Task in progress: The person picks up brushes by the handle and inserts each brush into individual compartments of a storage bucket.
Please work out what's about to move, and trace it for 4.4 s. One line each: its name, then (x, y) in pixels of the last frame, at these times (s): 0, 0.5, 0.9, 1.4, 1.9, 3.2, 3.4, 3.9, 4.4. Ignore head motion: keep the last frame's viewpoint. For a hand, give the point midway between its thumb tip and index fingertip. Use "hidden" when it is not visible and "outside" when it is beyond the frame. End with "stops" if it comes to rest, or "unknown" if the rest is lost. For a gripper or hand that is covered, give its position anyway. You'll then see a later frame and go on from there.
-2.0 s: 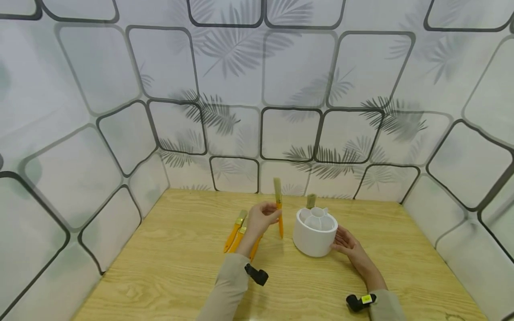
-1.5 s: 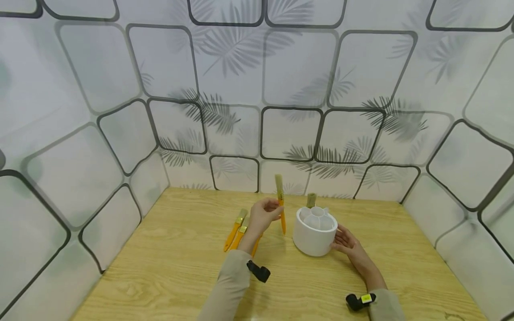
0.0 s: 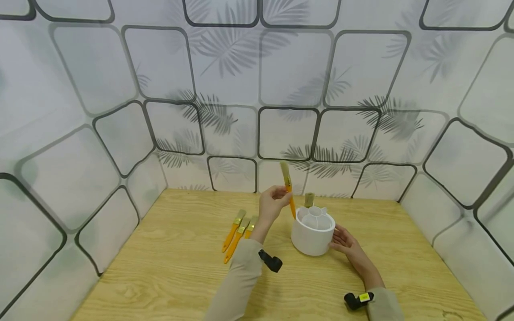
orange-handled paintbrush: (289, 190) (292, 190) (295, 192) (297, 197) (296, 200) (300, 211) stops
left hand: (290, 192) (292, 192) (296, 195) (298, 199) (297, 202) (293, 208) (292, 209) (288, 211) (284, 212)

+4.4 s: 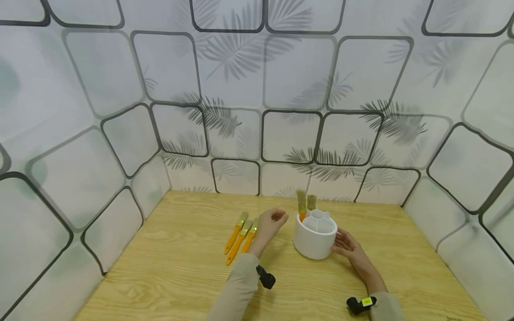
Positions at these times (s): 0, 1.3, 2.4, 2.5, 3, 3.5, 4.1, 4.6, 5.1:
left hand: (287, 214) (275, 218) (263, 220) (261, 220) (255, 221) (252, 222) (249, 222) (244, 225) (241, 228)

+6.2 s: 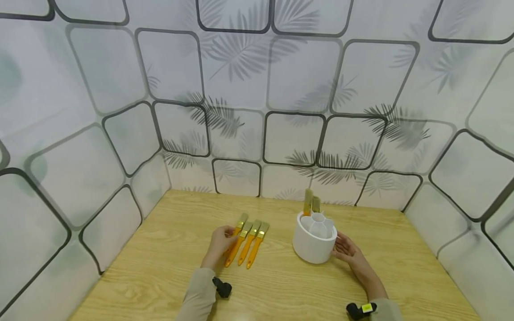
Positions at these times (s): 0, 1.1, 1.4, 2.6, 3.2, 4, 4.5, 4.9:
orange-handled paintbrush: (236, 232) (235, 231) (235, 230) (236, 226) (240, 226) (250, 225) (262, 222) (271, 222)
left hand: (237, 234) (235, 237) (235, 237) (236, 230) (238, 230) (245, 229) (254, 227) (260, 226)

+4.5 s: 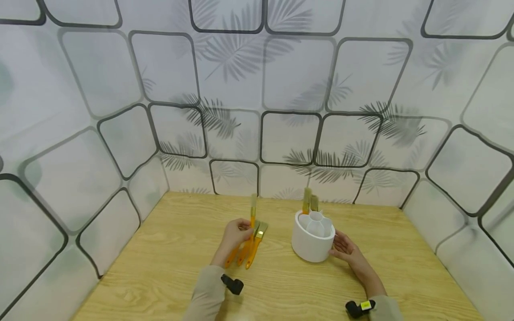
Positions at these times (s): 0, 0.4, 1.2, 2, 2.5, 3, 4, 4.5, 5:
orange-handled paintbrush: (252, 223) (258, 220) (267, 218) (272, 215) (276, 213) (279, 210) (284, 203) (286, 200) (289, 198)
left hand: (252, 227) (259, 226) (267, 223) (272, 221) (277, 219) (280, 216) (284, 208) (287, 206) (290, 205)

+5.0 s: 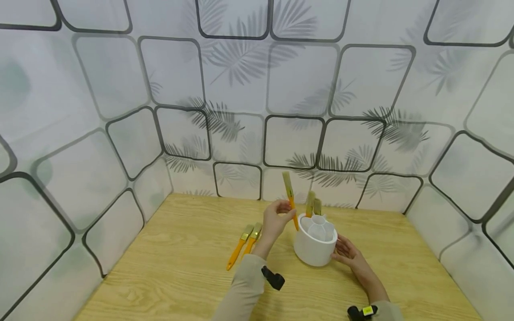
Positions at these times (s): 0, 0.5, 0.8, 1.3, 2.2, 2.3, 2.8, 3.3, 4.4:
orange-handled paintbrush: (292, 201) (293, 198) (294, 197) (298, 196) (303, 202) (303, 203) (304, 205) (305, 207) (308, 221)
left hand: (293, 208) (295, 205) (295, 203) (298, 203) (303, 208) (304, 208) (305, 210) (305, 211) (299, 212)

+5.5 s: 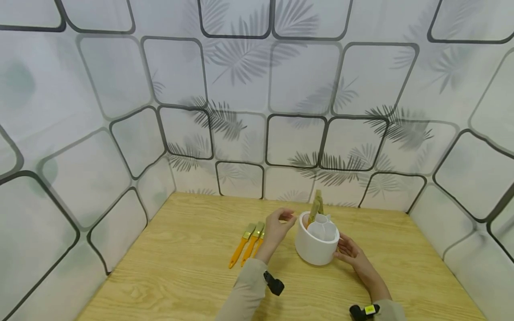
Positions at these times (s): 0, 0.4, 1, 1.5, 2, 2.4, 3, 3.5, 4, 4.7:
left hand: (295, 215) (292, 216) (287, 217) (281, 219) (276, 221) (274, 223) (268, 224) (264, 226) (261, 227) (257, 229)

